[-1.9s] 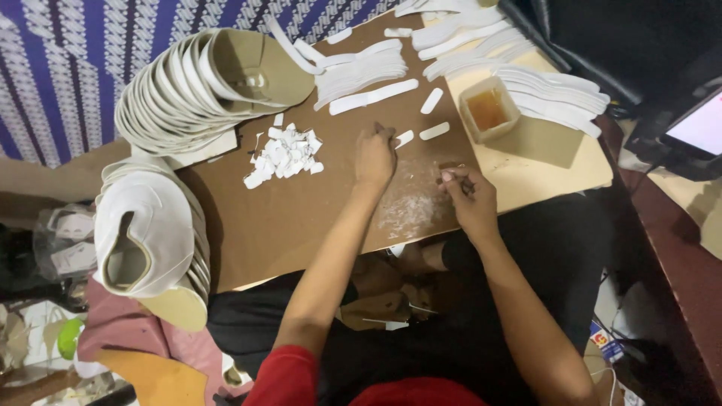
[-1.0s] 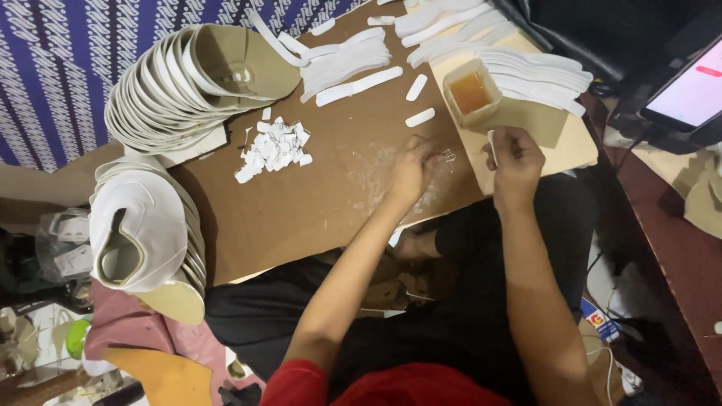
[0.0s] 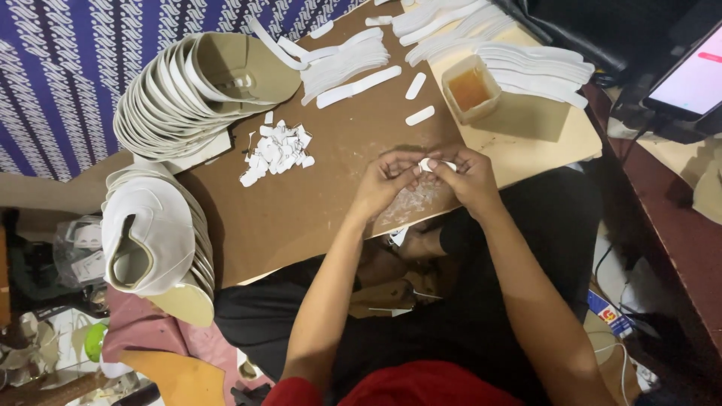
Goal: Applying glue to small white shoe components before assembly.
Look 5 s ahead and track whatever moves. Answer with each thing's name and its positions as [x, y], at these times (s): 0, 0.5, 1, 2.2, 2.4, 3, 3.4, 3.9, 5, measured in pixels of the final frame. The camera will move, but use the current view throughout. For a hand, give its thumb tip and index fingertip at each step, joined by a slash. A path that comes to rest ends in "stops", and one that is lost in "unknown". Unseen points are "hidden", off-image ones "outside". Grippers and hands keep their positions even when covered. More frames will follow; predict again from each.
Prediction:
small white rounded strip: [435, 166] [437, 166] [440, 167] [419, 176] [425, 176] [411, 175] [408, 172] [412, 174] [413, 182]
left hand: [422, 169]/[423, 152] [422, 169]/[419, 160] [422, 170]/[422, 159] [407, 176]/[406, 175] [401, 165]/[412, 172] [405, 179]/[402, 172] [406, 176]/[401, 169] [408, 179]/[403, 173] [410, 189]/[391, 168]
right hand: [429, 160]/[433, 154] [430, 163]/[433, 155] [430, 163]/[436, 154] [411, 183]/[412, 166] [408, 185]/[413, 166] [404, 198]/[412, 165] [413, 183]/[420, 177] [417, 181]/[426, 177] [417, 192]/[427, 183]

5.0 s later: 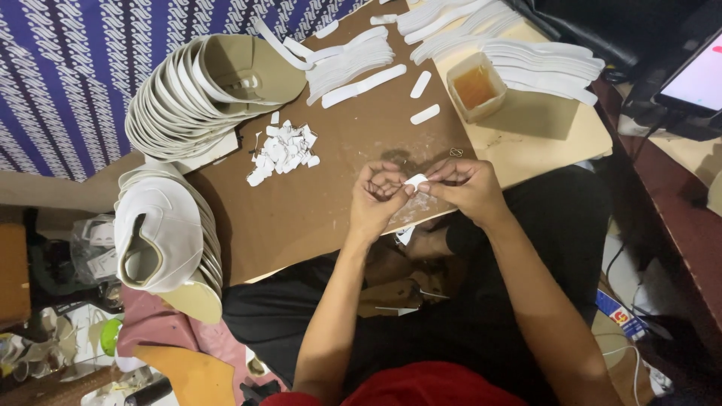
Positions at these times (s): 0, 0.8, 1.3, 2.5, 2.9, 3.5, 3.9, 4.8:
small white rounded strip: [415, 182] [413, 184] [411, 187] [388, 235] [383, 238] [377, 247] [372, 237] [346, 184]
left hand: [412, 188]/[394, 167] [412, 194]/[402, 178] [397, 192]/[397, 183] [385, 235]/[381, 233] [375, 246]/[372, 240] [376, 248]/[377, 246] [366, 239]/[368, 237] [330, 177]/[343, 176]
right hand: [419, 191]/[430, 182] [418, 190]/[420, 175] [409, 189]/[414, 166] [373, 246]/[381, 221] [377, 246]/[380, 208] [373, 244]/[375, 223] [355, 248]/[365, 234] [364, 206]/[376, 188]

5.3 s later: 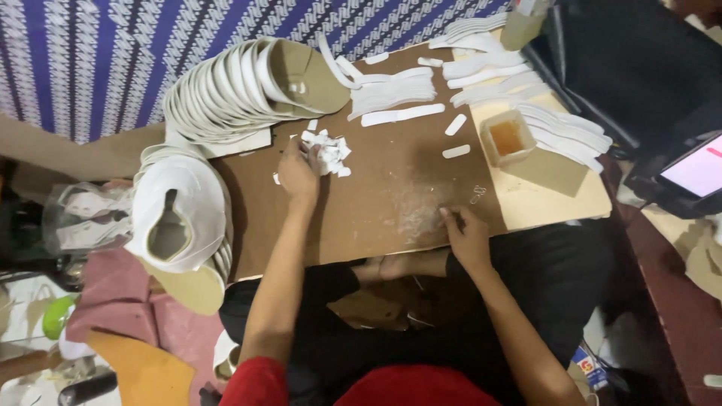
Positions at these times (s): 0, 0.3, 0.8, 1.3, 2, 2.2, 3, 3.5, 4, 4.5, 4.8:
small white rounded strip: [456, 124] [456, 124] [447, 126] [480, 236] [508, 228] [509, 230] [490, 228] [491, 241] [485, 249] [478, 257] [477, 257]
left hand: [316, 147]/[306, 152] [442, 141]/[440, 142] [439, 130]/[436, 140] [468, 226]/[466, 231] [469, 206]/[464, 196] [471, 206]/[469, 194] [472, 225]/[470, 217] [471, 236]/[472, 225] [476, 252]/[470, 239] [463, 252]/[461, 249] [459, 254]/[456, 252]
right hand: [444, 210]/[442, 213] [447, 209]/[448, 211] [449, 211]/[450, 205] [468, 236]/[472, 226] [505, 225]/[504, 214] [504, 226]/[505, 216] [481, 225]/[491, 220] [482, 236]/[490, 230] [476, 248]/[477, 237] [461, 264]/[466, 243] [461, 266]/[466, 246]

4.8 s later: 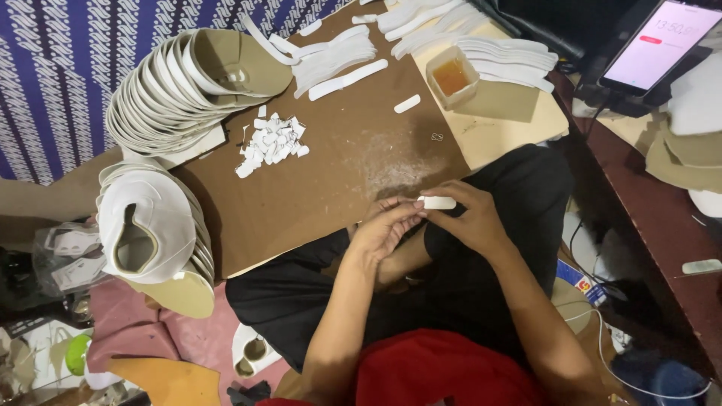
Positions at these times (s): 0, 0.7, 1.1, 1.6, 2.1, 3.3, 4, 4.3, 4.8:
small white rounded strip: [437, 203] [431, 207] [423, 215] [417, 205] [418, 205] [423, 206] [428, 214] [429, 208] [421, 211]
right hand: [421, 214]/[422, 194] [423, 214]/[421, 196] [418, 224]/[417, 203] [423, 230]/[431, 187] [424, 213]/[432, 206] [419, 224]/[428, 179] [422, 221]/[427, 181] [421, 213]/[425, 183] [424, 214]/[426, 191]

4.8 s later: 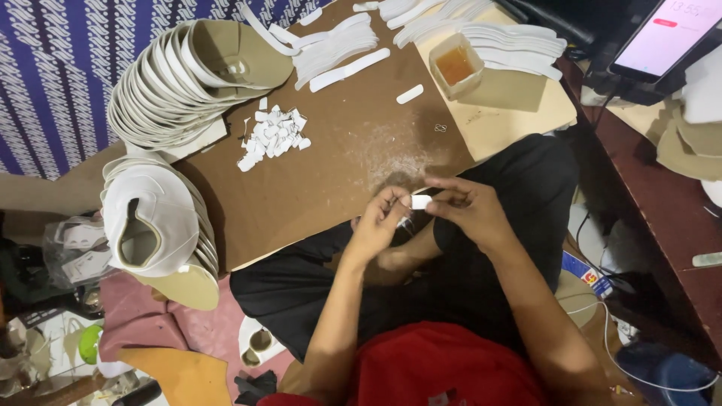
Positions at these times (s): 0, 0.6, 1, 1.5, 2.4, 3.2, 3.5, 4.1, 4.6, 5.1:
small white rounded strip: [421, 202] [417, 199] [413, 205] [359, 171] hidden hidden hidden hidden hidden hidden
small white rounded strip: [410, 94] [410, 94] [410, 94] [410, 94] [405, 91] [451, 151] [467, 139] [448, 144] [444, 153] [440, 154]
left hand: [409, 199]/[414, 200] [417, 202]/[415, 201] [414, 213]/[410, 211] [350, 173]/[353, 178] [407, 97]/[404, 93] [430, 141]/[430, 140] [437, 130]/[438, 126] [434, 148]/[434, 141] [428, 153]/[431, 147] [429, 156]/[428, 150]
right hand: [424, 206]/[426, 182] [426, 198]/[428, 180] [420, 205]/[418, 189] [410, 192]/[418, 168] [422, 169]/[426, 161] [445, 153]/[447, 145] [465, 139]/[469, 133] [445, 142]/[447, 135] [433, 154]/[436, 144] [432, 156]/[434, 142]

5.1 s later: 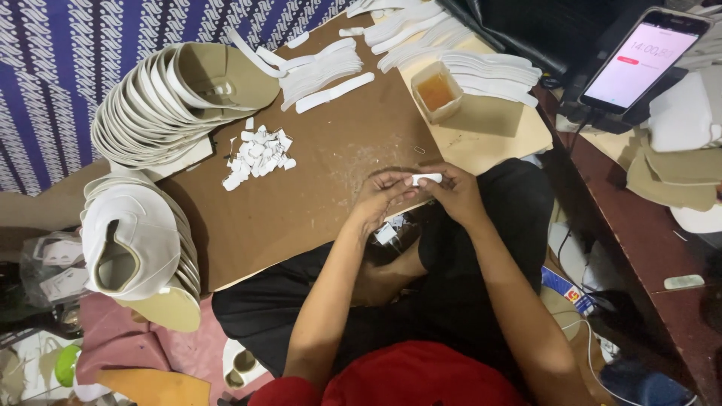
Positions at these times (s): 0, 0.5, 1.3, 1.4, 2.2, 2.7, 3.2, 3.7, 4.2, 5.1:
small white rounded strip: [425, 179] [432, 177] [427, 181] [424, 182] [422, 188] [417, 192] [412, 189] [415, 193] [407, 188] [407, 190]
left hand: [415, 179]/[414, 173] [410, 179]/[407, 169] [416, 184]/[412, 171] [415, 187]/[408, 175] [411, 186]/[410, 187] [405, 187]/[403, 191] [395, 189]/[395, 189] [404, 198]/[406, 189] [403, 191]/[404, 184] [404, 191]/[402, 184]
right hand: [418, 180]/[421, 166] [421, 177]/[425, 172] [421, 180]/[424, 174] [419, 181]/[423, 175] [405, 198]/[406, 179] [407, 202]/[408, 182] [406, 198]/[409, 179] [404, 204]/[407, 186] [410, 202]/[413, 181] [417, 192]/[413, 189]

